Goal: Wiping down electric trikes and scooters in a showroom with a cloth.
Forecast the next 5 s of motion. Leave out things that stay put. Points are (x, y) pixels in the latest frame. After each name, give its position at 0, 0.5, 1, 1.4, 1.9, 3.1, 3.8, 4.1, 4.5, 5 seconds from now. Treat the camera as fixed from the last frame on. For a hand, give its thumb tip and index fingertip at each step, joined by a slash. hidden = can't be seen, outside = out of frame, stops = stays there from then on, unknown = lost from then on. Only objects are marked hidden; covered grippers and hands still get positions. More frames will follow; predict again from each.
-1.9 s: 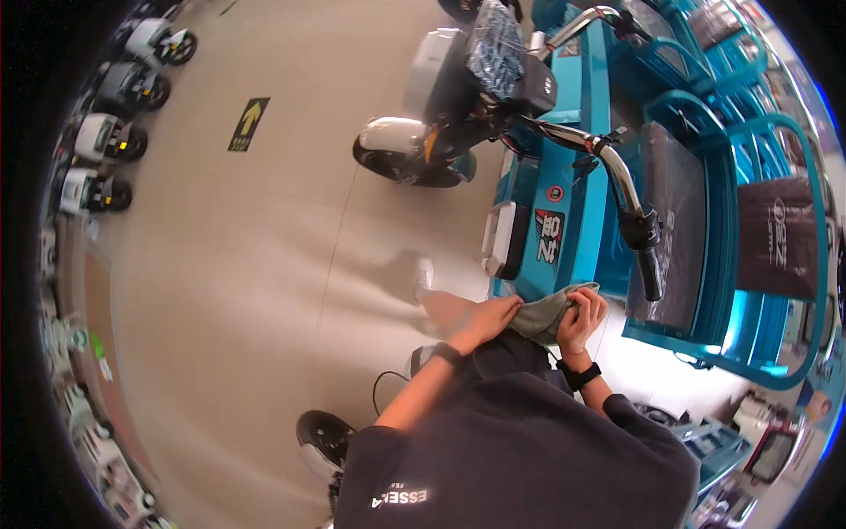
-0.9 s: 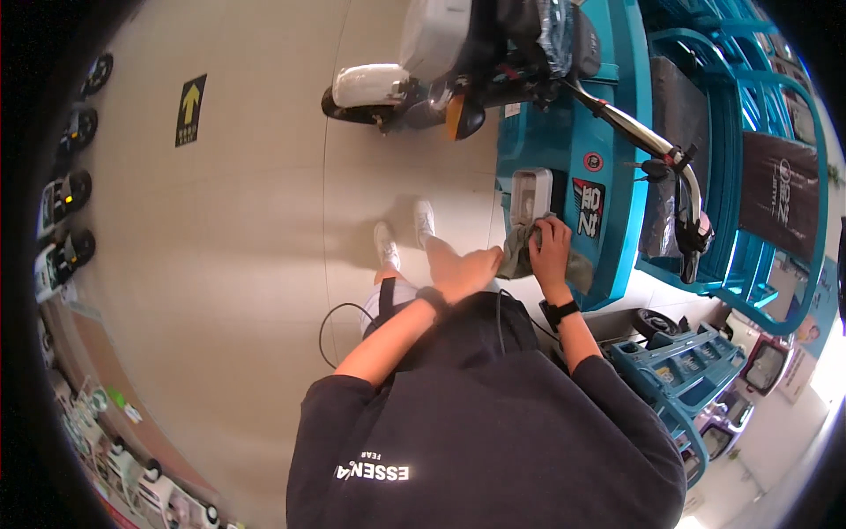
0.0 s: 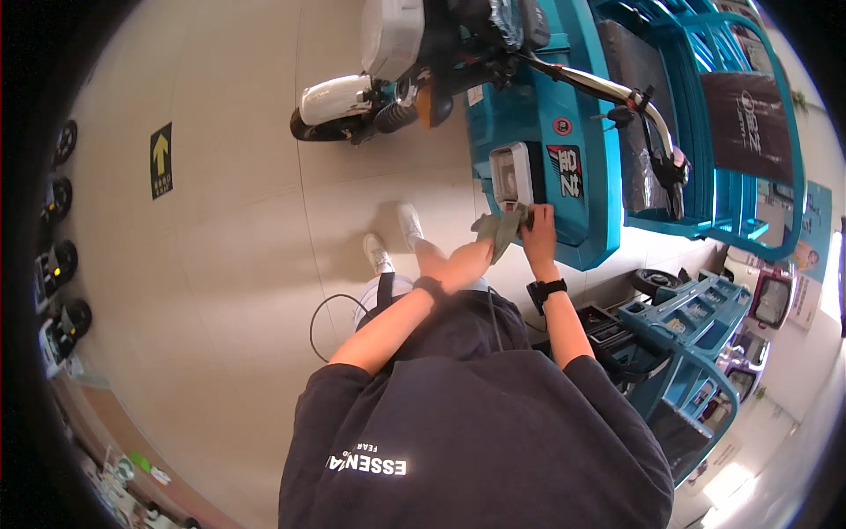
grey-green cleaning cloth: (501, 229) (509, 211) (451, 96) (378, 24) (401, 7) (400, 35) outside outside outside outside
left hand: (491, 249)/(485, 251) (484, 230)/(480, 228) (432, 95)/(435, 92) (357, 47)/(355, 34) (366, 28)/(374, 7) (343, 41)/(370, 35) outside outside outside outside
right hand: (530, 223)/(533, 209) (528, 201)/(535, 190) (478, 99)/(487, 84) (386, 47)/(399, 9) (404, 20)/outside (436, 38)/(452, 14) (436, 28)/(465, 14) outside outside outside

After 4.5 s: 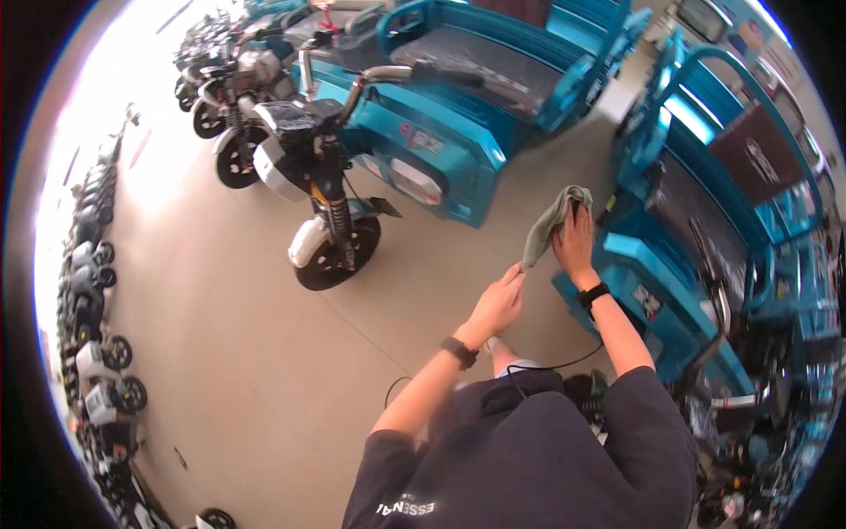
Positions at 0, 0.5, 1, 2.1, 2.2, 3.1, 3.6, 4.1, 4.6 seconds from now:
grey-green cleaning cloth: (551, 222) (445, 148) hidden (410, 124) (409, 124) (362, 97) (389, 116) (392, 114) (358, 94)
left hand: (519, 293)/(524, 275) (466, 187)/(444, 173) (434, 128)/(401, 138) (432, 134)/(411, 130) (433, 135)/(412, 130) (375, 103)/(346, 118) (419, 139)/(405, 130) (416, 123)/(387, 132) (374, 97)/(347, 111)
right hand: (558, 229)/(570, 199) (452, 160)/(442, 133) (426, 149)/(416, 136) (422, 153)/(406, 141) (421, 152)/(405, 141) (365, 116)/(354, 105) (402, 145)/(383, 132) (408, 141)/(387, 129) (363, 113)/(350, 101)

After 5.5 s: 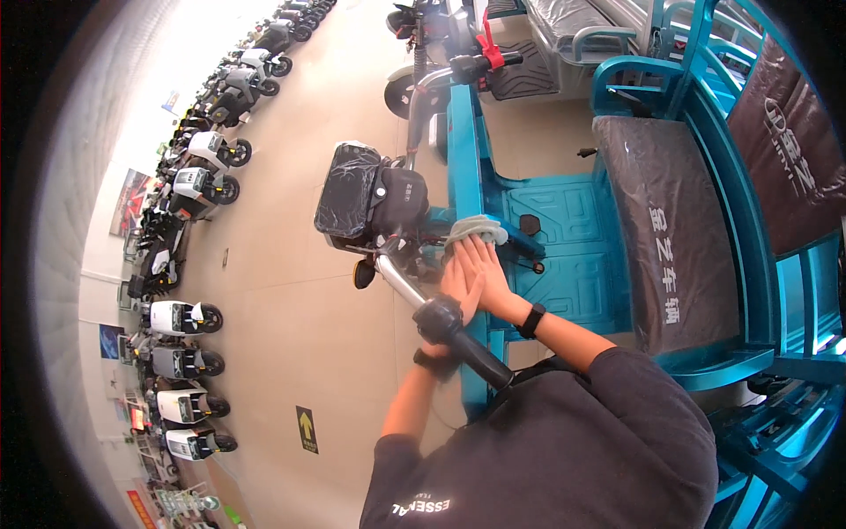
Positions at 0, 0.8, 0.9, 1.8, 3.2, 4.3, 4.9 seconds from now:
grey-green cleaning cloth: (476, 233) (472, 206) (474, 201) (470, 169) (467, 160) (470, 268) (473, 244)
left hand: (482, 274)/(459, 249) (482, 265)/(454, 237) (482, 258)/(455, 231) (465, 208)/(455, 198) (491, 227)/(455, 185) (475, 331)/(465, 298) (495, 277)/(487, 237)
right hand: (455, 276)/(458, 241) (457, 238)/(454, 206) (457, 233)/(454, 203) (455, 200)/(453, 172) (453, 167)/(452, 148) (478, 257)/(475, 233) (453, 220)/(447, 220)

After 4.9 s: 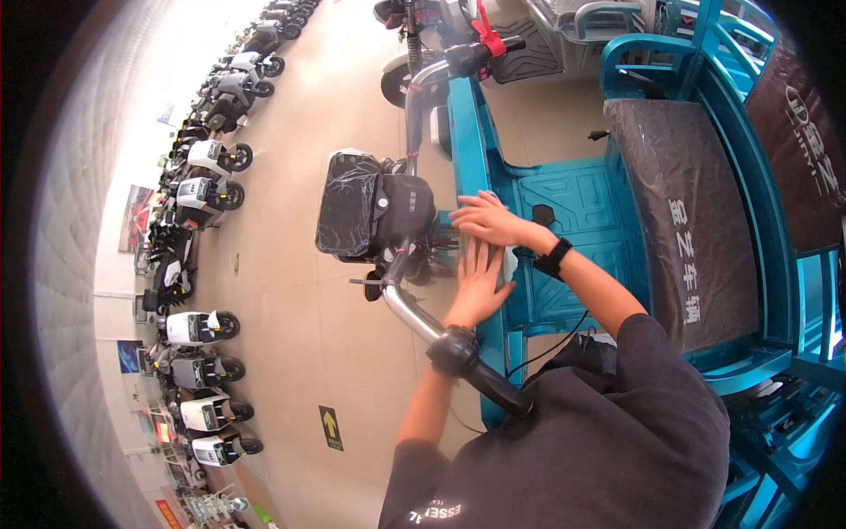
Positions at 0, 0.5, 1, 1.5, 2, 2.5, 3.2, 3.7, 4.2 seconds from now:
grey-green cleaning cloth: (485, 251) (482, 235) (480, 233) (485, 283) (486, 281) (491, 325) (479, 226) (475, 219) (485, 282)
left hand: (510, 285)/(499, 243) (465, 215)/(453, 200) (475, 245)/(469, 235) (481, 399)/(481, 384) (513, 322)/(498, 277) (510, 373)/(487, 336) (501, 264)/(481, 224) (499, 269)/(479, 233) (507, 335)/(488, 299)
right hand: (463, 228)/(456, 226) (467, 190)/(449, 188) (454, 198)/(444, 189) (454, 213)/(443, 185) (464, 253)/(454, 232) (476, 296)/(460, 275) (449, 195)/(448, 184) (451, 176)/(449, 159) (461, 231)/(455, 208)

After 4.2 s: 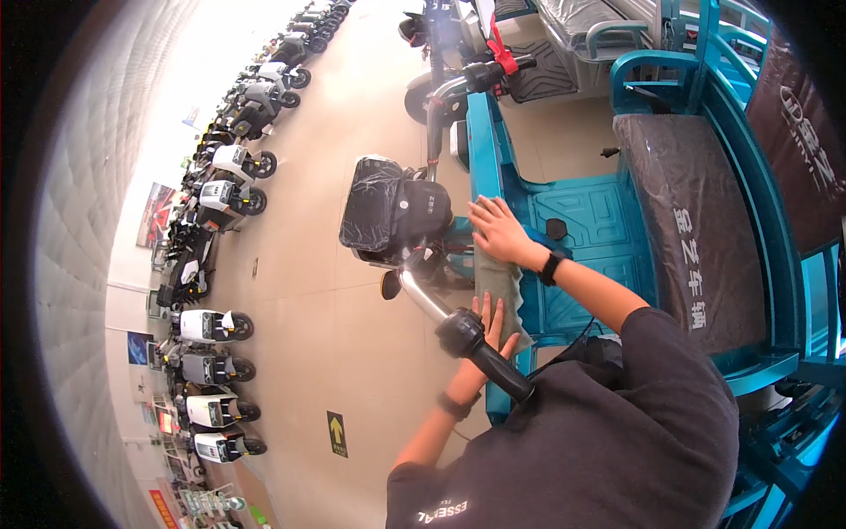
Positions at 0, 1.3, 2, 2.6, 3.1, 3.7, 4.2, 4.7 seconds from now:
grey-green cleaning cloth: (497, 282) (497, 206) (493, 234) (498, 303) (506, 373) (489, 381) (501, 358) (513, 365)
left hand: (516, 333)/(500, 298) (515, 245)/(494, 207) (517, 288)/(498, 251) (517, 353)/(498, 317) (521, 406)/(504, 373) (524, 421)/(503, 397) (530, 423)/(519, 384) (511, 415)/(517, 395)
right hand: (476, 234)/(472, 213) (477, 166)/(473, 146) (476, 180)/(472, 158) (484, 262)/(477, 240) (497, 336)/(486, 318) (504, 376)/(485, 359) (511, 358)/(507, 327) (525, 361)/(525, 330)

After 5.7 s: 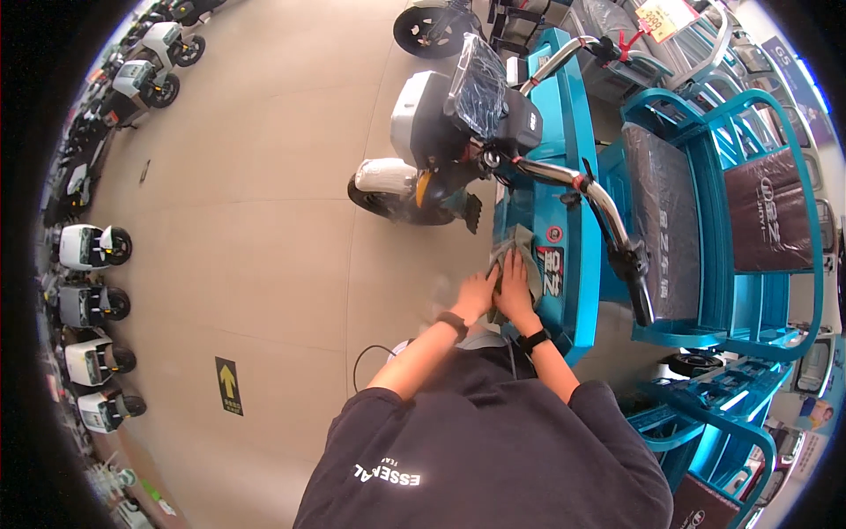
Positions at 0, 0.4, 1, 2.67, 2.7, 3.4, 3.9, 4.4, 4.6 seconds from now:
grey-green cleaning cloth: (514, 262) (494, 259) (434, 272) (445, 106) (446, 105) (436, 114) (439, 119) (435, 121) (430, 124)
left hand: (488, 291)/(494, 264) (474, 265)/(478, 246) (411, 281)/(418, 267) (450, 93)/(466, 92) (450, 93)/(465, 93) (435, 106)/(453, 105) (431, 114)/(456, 106) (430, 115)/(453, 114) (424, 114)/(450, 117)
right hand: (495, 283)/(507, 252) (493, 253)/(497, 236) (442, 275)/(446, 259) (424, 111)/(461, 109) (427, 110)/(463, 108) (438, 115)/(465, 110) (444, 117)/(469, 111) (434, 118)/(461, 113) (427, 127)/(455, 125)

